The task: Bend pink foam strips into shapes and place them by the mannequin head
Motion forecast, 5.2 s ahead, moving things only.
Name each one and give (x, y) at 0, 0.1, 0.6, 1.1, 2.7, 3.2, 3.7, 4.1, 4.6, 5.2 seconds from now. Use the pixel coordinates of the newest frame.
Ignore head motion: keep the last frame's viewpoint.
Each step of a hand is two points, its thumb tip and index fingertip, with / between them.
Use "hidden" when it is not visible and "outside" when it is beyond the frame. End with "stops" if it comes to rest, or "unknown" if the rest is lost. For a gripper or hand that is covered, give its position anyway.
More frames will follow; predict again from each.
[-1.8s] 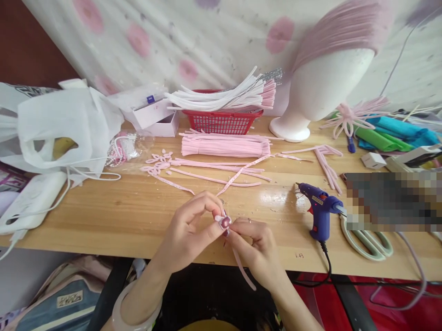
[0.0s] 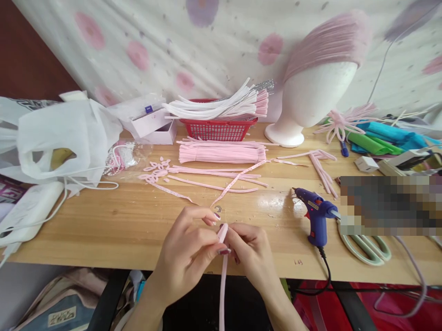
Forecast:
pink fuzzy strip: (224, 256) (223, 256) (219, 266) (240, 217) (354, 119) hidden hidden hidden hidden hidden
pink fuzzy strip: (213, 187) (213, 187) (213, 187) (213, 187) (213, 187) (213, 187) (213, 187) (198, 182) (210, 86) (239, 217)
thin pink printed ribbon: (218, 200) (218, 200) (218, 200) (218, 200) (218, 200) (218, 200) (218, 200) (218, 200) (218, 200) (228, 212)
left hand: (218, 238)/(220, 246) (216, 249)/(221, 257) (218, 246)/(227, 250) (223, 252)/(217, 261) unknown
right hand: (221, 228)/(224, 258) (223, 227)/(225, 258) (230, 241)/(225, 261) (248, 214)/(239, 223) (334, 133)/(341, 138) unknown

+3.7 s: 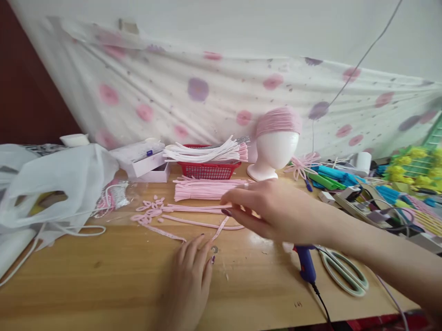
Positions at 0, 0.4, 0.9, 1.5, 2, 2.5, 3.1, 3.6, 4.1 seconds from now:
pink fuzzy strip: (202, 223) (192, 222) (212, 151) (235, 258) (261, 270) (248, 282) (240, 276) (250, 293) (242, 279)
thin pink printed ribbon: (215, 235) (215, 235) (215, 235) (223, 253) (241, 268) (250, 256) (253, 256) (250, 251) (230, 246)
left hand: (205, 259)/(214, 247) (205, 267)/(219, 255) (210, 273)/(224, 256) (167, 245)/(169, 248) (205, 244)/(198, 248) (217, 252)/(214, 245) (225, 259)/(228, 250) (229, 260)/(226, 258) (215, 223)/(209, 222)
right hand: (224, 209)/(223, 213) (194, 225)/(194, 223) (201, 165)/(207, 165) (219, 256)/(221, 261) (253, 264)/(240, 267) (243, 274)/(242, 283) (240, 274)/(249, 295) (245, 273)/(242, 284) (234, 253)/(224, 247)

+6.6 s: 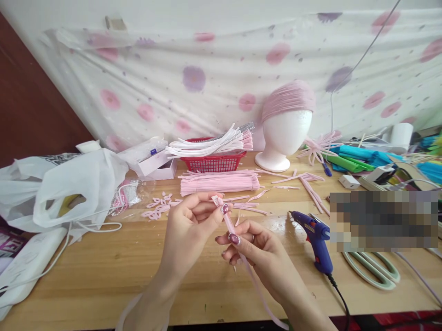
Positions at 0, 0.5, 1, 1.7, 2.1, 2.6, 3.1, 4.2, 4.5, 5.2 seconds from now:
pink fuzzy strip: (245, 262) (240, 262) (233, 247) (247, 236) (252, 232) (249, 230) (253, 234) (259, 232) (257, 229) (257, 233)
thin pink printed ribbon: (234, 232) (233, 234) (227, 217) (236, 229) (237, 226) (235, 225) (235, 225) (238, 225) (237, 225) (236, 229)
left hand: (227, 204)/(221, 198) (229, 203)/(225, 200) (229, 184)/(226, 181) (242, 172)/(238, 170) (240, 170)/(236, 169) (241, 168)/(237, 168) (239, 169)/(236, 168) (247, 173)/(238, 170) (249, 175)/(237, 172) (247, 177)/(237, 172)
right hand: (231, 234)/(232, 240) (236, 234)/(231, 240) (221, 226)/(222, 212) (238, 203)/(230, 209) (243, 199)/(230, 199) (242, 199)/(230, 197) (242, 201)/(230, 202) (247, 201)/(234, 207) (247, 203)/(236, 211) (245, 204)/(232, 210)

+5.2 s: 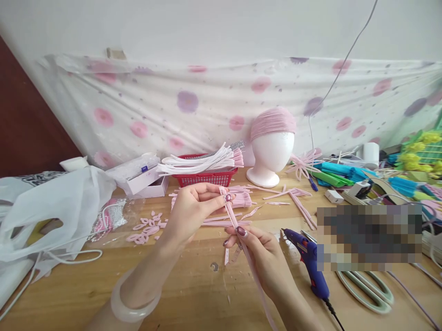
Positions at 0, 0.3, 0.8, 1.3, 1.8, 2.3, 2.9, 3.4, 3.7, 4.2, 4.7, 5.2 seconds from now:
pink fuzzy strip: (249, 259) (250, 261) (253, 262) (253, 253) (257, 239) (238, 239) (229, 276) (226, 285) (228, 294) (224, 298) (230, 300) (226, 288)
thin pink printed ribbon: (227, 255) (227, 255) (228, 252) (230, 252) (238, 249) (218, 260) (221, 252) stops
left hand: (236, 199)/(228, 194) (235, 197)/(227, 193) (237, 197)/(228, 194) (241, 207)/(237, 203) (237, 204)/(236, 204) (200, 213)/(198, 222) (241, 263)/(231, 265) (228, 264)/(221, 254) (218, 268)/(217, 265) (208, 253)/(208, 254) (203, 256)/(206, 260) (199, 251)/(199, 251)
right hand: (236, 226)/(223, 233) (238, 226)/(225, 233) (241, 226)/(230, 232) (240, 224)/(236, 247) (252, 222)/(240, 223) (254, 235)/(240, 230) (240, 259)/(228, 252) (238, 279)/(230, 241) (229, 280)/(221, 256) (219, 271)/(219, 305) (227, 278)/(223, 303) (227, 277)/(225, 303)

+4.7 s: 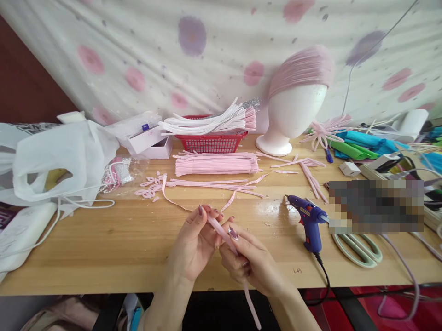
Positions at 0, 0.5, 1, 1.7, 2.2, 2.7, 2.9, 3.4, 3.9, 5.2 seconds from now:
pink fuzzy strip: (231, 246) (227, 236) (225, 237) (231, 248) (226, 255) (229, 261) (230, 252) (226, 244) (225, 243) (224, 240)
left hand: (206, 208)/(209, 213) (202, 205)/(203, 205) (220, 233)/(223, 225) (214, 240)/(223, 243) (211, 248)/(203, 267) (216, 255)/(206, 272) (217, 251)/(211, 268) (216, 242)/(213, 255) (213, 238)/(212, 253) (220, 239)/(209, 251)
right hand: (229, 229)/(223, 247) (228, 228)/(225, 248) (227, 236)/(233, 251) (232, 248)/(233, 259) (233, 250)/(239, 261) (233, 256)/(239, 267) (234, 253)/(239, 262) (233, 243)/(237, 254) (232, 245)/(234, 253) (231, 239)/(236, 257)

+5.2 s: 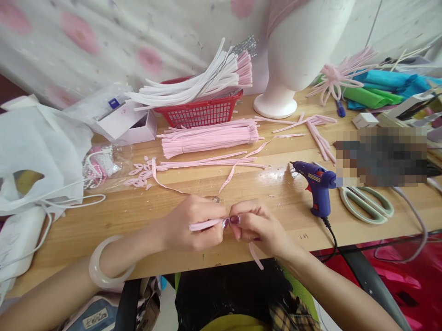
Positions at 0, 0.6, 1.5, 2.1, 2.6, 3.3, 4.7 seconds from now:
pink fuzzy strip: (225, 222) (232, 220) (229, 224) (233, 237) (227, 227) (226, 229) (236, 218)
left hand: (221, 223)/(210, 237) (228, 232)/(226, 234) (232, 232)/(229, 235) (225, 235)/(227, 249) (228, 234)/(225, 239) (224, 228)/(228, 236) (218, 198)/(209, 217)
right hand: (233, 221)/(240, 238) (240, 228)/(246, 242) (240, 232)/(241, 249) (241, 234)/(249, 249) (238, 236)/(239, 250) (237, 231)/(242, 247) (242, 219)/(245, 243)

